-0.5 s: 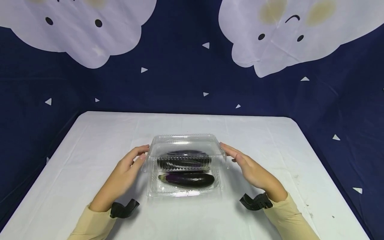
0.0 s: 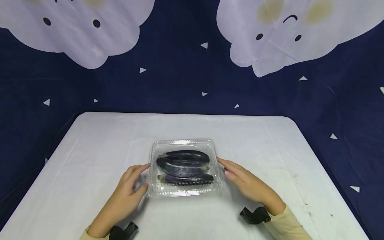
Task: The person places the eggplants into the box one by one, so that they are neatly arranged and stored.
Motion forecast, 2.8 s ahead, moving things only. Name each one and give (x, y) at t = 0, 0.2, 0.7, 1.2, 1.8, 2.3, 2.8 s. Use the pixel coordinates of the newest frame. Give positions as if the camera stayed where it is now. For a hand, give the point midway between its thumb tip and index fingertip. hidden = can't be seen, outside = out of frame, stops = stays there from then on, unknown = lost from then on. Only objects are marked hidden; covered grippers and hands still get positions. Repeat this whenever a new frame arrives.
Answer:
right hand: (223, 164) (221, 168) (219, 172) stops

